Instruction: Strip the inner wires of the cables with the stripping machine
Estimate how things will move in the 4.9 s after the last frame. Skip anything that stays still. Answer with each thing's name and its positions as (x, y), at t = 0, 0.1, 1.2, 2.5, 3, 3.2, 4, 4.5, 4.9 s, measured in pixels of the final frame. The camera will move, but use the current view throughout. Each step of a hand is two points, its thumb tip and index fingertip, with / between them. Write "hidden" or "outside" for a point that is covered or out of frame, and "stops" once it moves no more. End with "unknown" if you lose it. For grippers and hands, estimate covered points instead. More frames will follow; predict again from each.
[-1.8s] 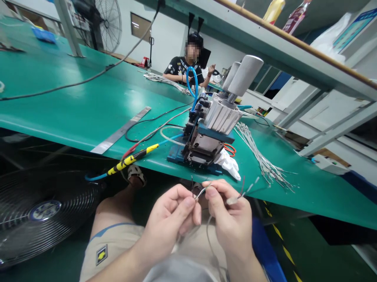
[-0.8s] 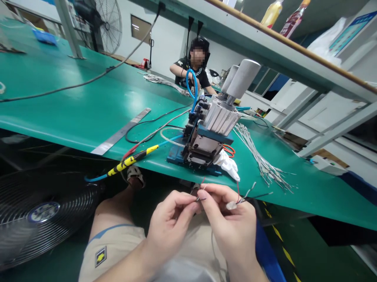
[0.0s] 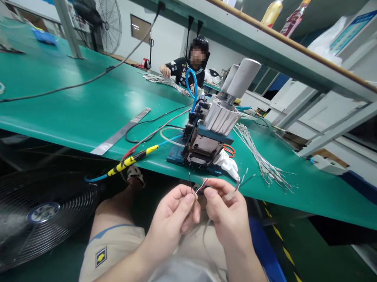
grey multi-core cable: (196, 196) (196, 197) (196, 193) (198, 197) (194, 223) (206, 217) (203, 209) (197, 216) (193, 223)
grey multi-core cable: (209, 223) (209, 223) (218, 207) (213, 218) (228, 228) (231, 218) (221, 204) (220, 205) (217, 209)
left hand: (195, 191)/(196, 201) (196, 193)/(196, 204) (197, 190)/(193, 203) (197, 197)/(194, 209) (203, 225)/(203, 227) (207, 224)/(207, 241) (202, 217)/(206, 229) (169, 165)/(168, 172) (168, 166)/(169, 173)
right hand: (207, 188)/(205, 182) (206, 188)/(204, 186) (199, 192)/(197, 204) (205, 186)/(203, 197) (207, 223)/(199, 221) (210, 207)/(203, 217) (205, 197)/(207, 215) (205, 197)/(202, 209) (200, 203)/(198, 215)

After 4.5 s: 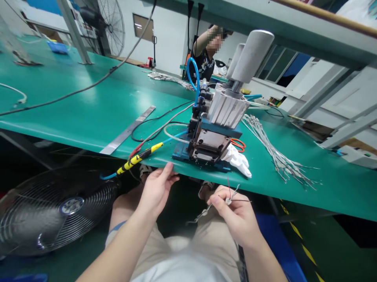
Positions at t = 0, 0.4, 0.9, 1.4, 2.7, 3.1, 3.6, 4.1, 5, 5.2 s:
grey multi-core cable: (204, 213) (200, 220) (204, 205) (207, 201) (207, 197) (205, 196) (205, 185) (205, 179) (208, 189) (199, 203)
grey multi-core cable: (228, 202) (225, 207) (223, 201) (230, 216) (230, 212) (226, 212) (221, 208) (222, 206) (223, 210) (225, 211)
left hand: (174, 162)/(174, 168) (173, 163)/(175, 170) (209, 213)/(207, 215) (207, 194)/(210, 212) (211, 190)/(214, 207) (210, 187)/(212, 207) (209, 177)/(209, 197) (206, 180)/(209, 193) (208, 185)/(210, 200) (210, 187)/(210, 201)
right hand: (212, 194)/(210, 206) (206, 201)/(205, 213) (206, 193)/(210, 208) (209, 185)/(210, 191) (209, 180)/(209, 188) (210, 176)/(207, 183) (209, 170)/(208, 176) (207, 170)/(206, 178) (206, 175)/(208, 188) (208, 177)/(210, 187)

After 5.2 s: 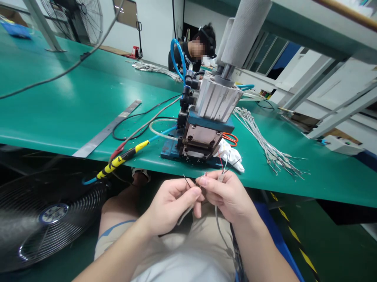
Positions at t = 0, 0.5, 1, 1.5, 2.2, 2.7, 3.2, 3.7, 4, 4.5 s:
grey multi-core cable: (190, 208) (187, 207) (202, 193) (187, 182) (184, 181) (184, 182) (187, 186) (190, 181) (181, 192) (184, 195)
grey multi-core cable: (217, 215) (210, 215) (217, 208) (215, 214) (214, 216) (214, 218) (218, 221) (217, 220) (210, 211) (202, 197)
left hand: (201, 189)/(202, 204) (201, 182)/(200, 199) (204, 188)/(207, 209) (194, 151)/(198, 163) (191, 149)/(194, 160) (191, 149)/(194, 160) (192, 158)/(196, 170) (192, 173)/(194, 187) (205, 183)/(201, 175) (206, 188)/(203, 189)
right hand: (198, 179)/(201, 189) (200, 173)/(209, 185) (217, 162)/(225, 173) (213, 175)/(215, 182) (207, 179)/(210, 188) (208, 179)/(210, 188) (214, 181)/(211, 183) (220, 185)/(211, 187) (209, 189)/(207, 184) (202, 194)/(208, 195)

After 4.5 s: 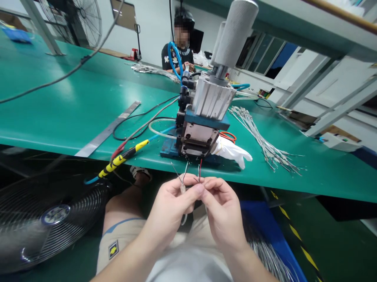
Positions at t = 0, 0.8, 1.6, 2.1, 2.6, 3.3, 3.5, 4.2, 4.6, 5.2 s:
grey multi-core cable: (183, 190) (177, 193) (175, 195) (179, 196) (179, 198) (173, 201) (173, 199) (179, 196) (177, 198) (177, 200)
grey multi-core cable: (200, 192) (185, 214) (190, 210) (192, 210) (190, 213) (190, 212) (190, 210) (196, 213) (197, 213) (192, 215)
left hand: (204, 183)/(201, 185) (195, 181)/(197, 193) (195, 184)/(198, 193) (201, 190)/(202, 203) (202, 189)/(200, 199) (192, 188)/(194, 194) (192, 186)/(194, 192) (200, 188)/(197, 189) (199, 190)/(200, 193) (199, 190)/(201, 199)
right hand: (200, 189)/(206, 190) (195, 178)/(198, 183) (204, 173)/(201, 176) (207, 174)/(201, 164) (198, 185)/(200, 185) (200, 175)/(202, 184) (205, 169)/(204, 174) (195, 181)/(197, 187) (198, 178)/(202, 187) (195, 179)/(196, 188)

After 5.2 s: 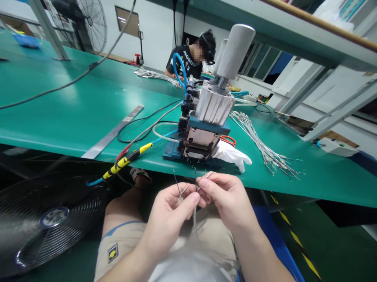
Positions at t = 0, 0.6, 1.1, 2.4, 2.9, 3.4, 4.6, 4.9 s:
grey multi-core cable: (181, 201) (181, 200) (180, 199) (178, 194) (179, 194) (183, 198) (179, 157) (180, 157)
grey multi-core cable: (195, 215) (193, 215) (193, 216) (190, 209) (191, 211) (193, 214) (192, 186) (192, 186)
left hand: (201, 192)/(203, 200) (201, 187)/(202, 202) (202, 187)/(202, 203) (195, 183)/(198, 203) (196, 184)/(199, 198) (199, 189)/(200, 210) (194, 150)/(196, 162) (194, 149)/(196, 161)
right hand: (198, 180)/(199, 190) (196, 181)/(198, 188) (197, 179)/(198, 186) (195, 173)/(194, 181) (194, 175)/(197, 180) (196, 173)/(202, 181) (193, 187)/(193, 197) (193, 187)/(192, 196)

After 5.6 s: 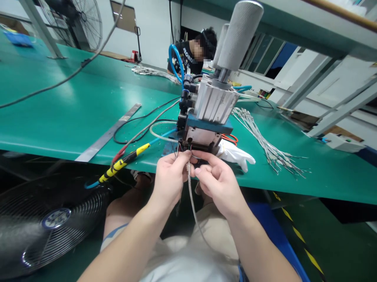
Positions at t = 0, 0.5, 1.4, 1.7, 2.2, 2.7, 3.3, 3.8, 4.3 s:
grey multi-core cable: (177, 157) (178, 156) (177, 156) (179, 198) (176, 156) (177, 202) (177, 157) (175, 172) (179, 202)
grey multi-core cable: (190, 188) (191, 187) (191, 188) (190, 188) (190, 188) (189, 188) (189, 189) (189, 199) (190, 223)
left hand: (192, 151)/(192, 163) (194, 150)/(194, 162) (192, 151)/(195, 161) (192, 152)/(195, 161) (192, 151)/(195, 161) (192, 151)/(194, 162) (192, 151)/(194, 162) (193, 160)/(197, 173) (201, 188)/(199, 216)
right hand: (194, 167)/(190, 155) (195, 167)/(191, 155) (191, 167)/(190, 154) (190, 169)/(190, 153) (190, 169)/(189, 153) (189, 168)/(189, 153) (189, 169)/(189, 153) (198, 172)/(196, 158) (202, 185)/(201, 190)

